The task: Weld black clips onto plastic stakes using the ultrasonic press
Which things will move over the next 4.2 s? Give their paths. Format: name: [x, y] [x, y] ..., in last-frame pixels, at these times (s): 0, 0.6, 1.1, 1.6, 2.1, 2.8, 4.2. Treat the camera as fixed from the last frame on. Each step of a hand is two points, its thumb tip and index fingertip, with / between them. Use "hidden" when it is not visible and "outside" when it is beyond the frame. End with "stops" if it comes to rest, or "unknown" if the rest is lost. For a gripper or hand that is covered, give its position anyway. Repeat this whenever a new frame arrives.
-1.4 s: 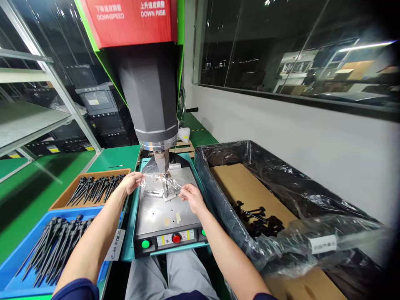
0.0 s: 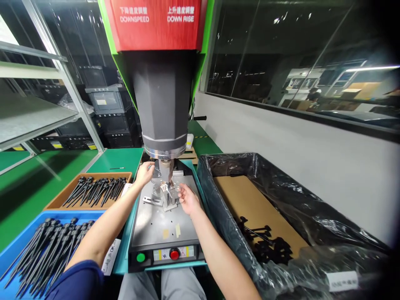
right hand: [182, 183]/[181, 184] [180, 179]/[180, 179] [179, 179]/[179, 179] [182, 179]/[180, 180] [180, 179]/[178, 180] [182, 178]/[179, 180] [188, 173]/[187, 171]

